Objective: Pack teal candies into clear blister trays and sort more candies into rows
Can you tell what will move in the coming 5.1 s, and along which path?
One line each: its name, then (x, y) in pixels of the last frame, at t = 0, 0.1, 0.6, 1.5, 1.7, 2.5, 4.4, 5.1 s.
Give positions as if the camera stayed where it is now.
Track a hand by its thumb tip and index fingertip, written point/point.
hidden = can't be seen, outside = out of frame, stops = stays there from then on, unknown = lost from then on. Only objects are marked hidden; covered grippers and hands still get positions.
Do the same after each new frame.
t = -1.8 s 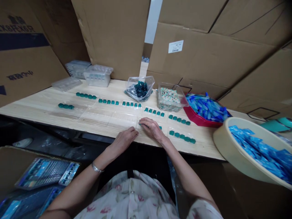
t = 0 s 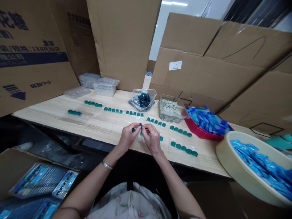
teal candy: (141, 125) (141, 125) (140, 127) (137, 126) (140, 124) (134, 129) hidden hidden
small handful of teal candies: (134, 130) (133, 130) (133, 129) (128, 131) (126, 133) (125, 136) hidden hidden
left hand: (140, 127)/(141, 125) (140, 127)/(141, 125) (140, 128)/(141, 125) (135, 128)/(135, 127) (133, 131)/(134, 130) (131, 134)/(133, 135) unknown
right hand: (144, 128)/(141, 129) (144, 129)/(141, 129) (144, 130)/(142, 130) (140, 128)/(138, 125) (141, 125)/(139, 123) (133, 129)/(133, 130) outside (148, 125)/(144, 124)

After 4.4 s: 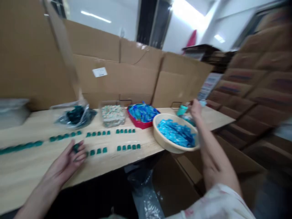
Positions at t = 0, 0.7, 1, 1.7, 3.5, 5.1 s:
small handful of teal candies: hidden hidden hidden (38, 167) (73, 147) hidden
teal candy: hidden (56, 151) (45, 154) (49, 154) hidden hidden
teal candy: hidden hidden hidden hidden (85, 142) (52, 161)
right hand: (188, 100)/(188, 105) (63, 149)/(57, 150) (49, 154)/(42, 156) (55, 155)/(50, 154) (177, 108)/(175, 107) (49, 159)/(54, 161)

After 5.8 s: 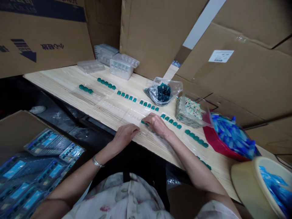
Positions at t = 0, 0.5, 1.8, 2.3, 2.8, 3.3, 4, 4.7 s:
teal candy: hidden (137, 119) (145, 116) (144, 117) (143, 115) (139, 120) hidden hidden
left hand: (140, 131)/(140, 131) (132, 107)/(142, 110) (144, 119)/(148, 116) (142, 119)/(146, 115) (137, 122)/(136, 121) (134, 128)/(135, 129) (131, 107)/(137, 107) (136, 112)/(139, 108)

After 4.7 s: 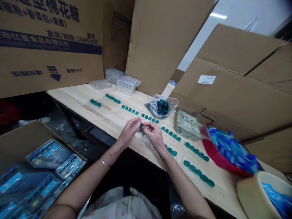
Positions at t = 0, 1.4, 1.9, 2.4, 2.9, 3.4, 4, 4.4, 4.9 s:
handful of teal candies: hidden hidden hidden hidden hidden (157, 113) (140, 134) (133, 135) (128, 135)
teal candy: hidden hidden hidden hidden hidden hidden (147, 122) (142, 128) (136, 127)
left hand: (139, 122)/(141, 119) (132, 137)/(134, 138) (150, 117)/(152, 117) (164, 114)/(166, 113) unknown
right hand: (142, 127)/(142, 125) (137, 126)/(134, 130) (146, 129)/(142, 127) unknown

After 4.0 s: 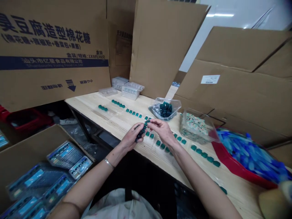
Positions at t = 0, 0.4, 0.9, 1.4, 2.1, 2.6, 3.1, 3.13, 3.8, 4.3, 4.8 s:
handful of teal candies: (140, 134) (133, 135) (130, 135) (128, 137) (120, 138) (123, 134) (128, 130) (128, 130) (127, 130) stops
teal candy: (146, 123) (142, 128) (136, 128) (133, 130) (135, 126) (133, 127) hidden hidden hidden hidden hidden
teal candy: hidden hidden hidden hidden hidden (127, 127) (132, 122) (132, 121) (133, 122) (132, 124) (132, 124)
left hand: (144, 124)/(145, 126) (140, 128)/(140, 129) (134, 128)/(136, 129) (133, 129)/(133, 131) (124, 131)/(125, 134) (125, 125)/(128, 126) (130, 123)/(132, 122) (130, 123)/(131, 121) (131, 122)/(132, 124) stops
right hand: (148, 124)/(148, 122) (143, 129)/(144, 129) (138, 130)/(137, 125) (134, 132)/(134, 130) (136, 127)/(134, 129) (134, 125)/(132, 125) (133, 124)/(133, 122) stops

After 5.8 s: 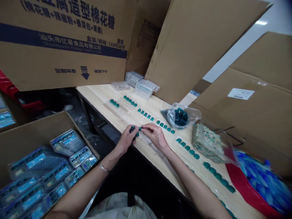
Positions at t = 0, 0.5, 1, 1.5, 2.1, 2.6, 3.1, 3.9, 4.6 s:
handful of teal candies: (134, 132) (127, 134) (129, 132) (134, 131) (139, 129) (139, 129) (138, 129) (125, 127) (122, 125)
teal candy: hidden hidden hidden (141, 123) (146, 128) (146, 126) (144, 127) (138, 122) (135, 124)
left hand: (139, 128)/(139, 129) (133, 130)/(134, 132) (132, 123)/(134, 125) (139, 122)/(140, 124) (146, 127)/(144, 129) (146, 129)/(145, 128) (142, 128)/(143, 128) (130, 126)/(131, 127) (128, 124)/(129, 125)
right hand: (142, 129)/(141, 127) (141, 126)/(139, 127) (141, 127)/(139, 127) (144, 124)/(142, 122) (148, 130)/(144, 129) (147, 129)/(145, 129) (146, 128)/(142, 124) (139, 122)/(137, 121) (136, 125)/(132, 126)

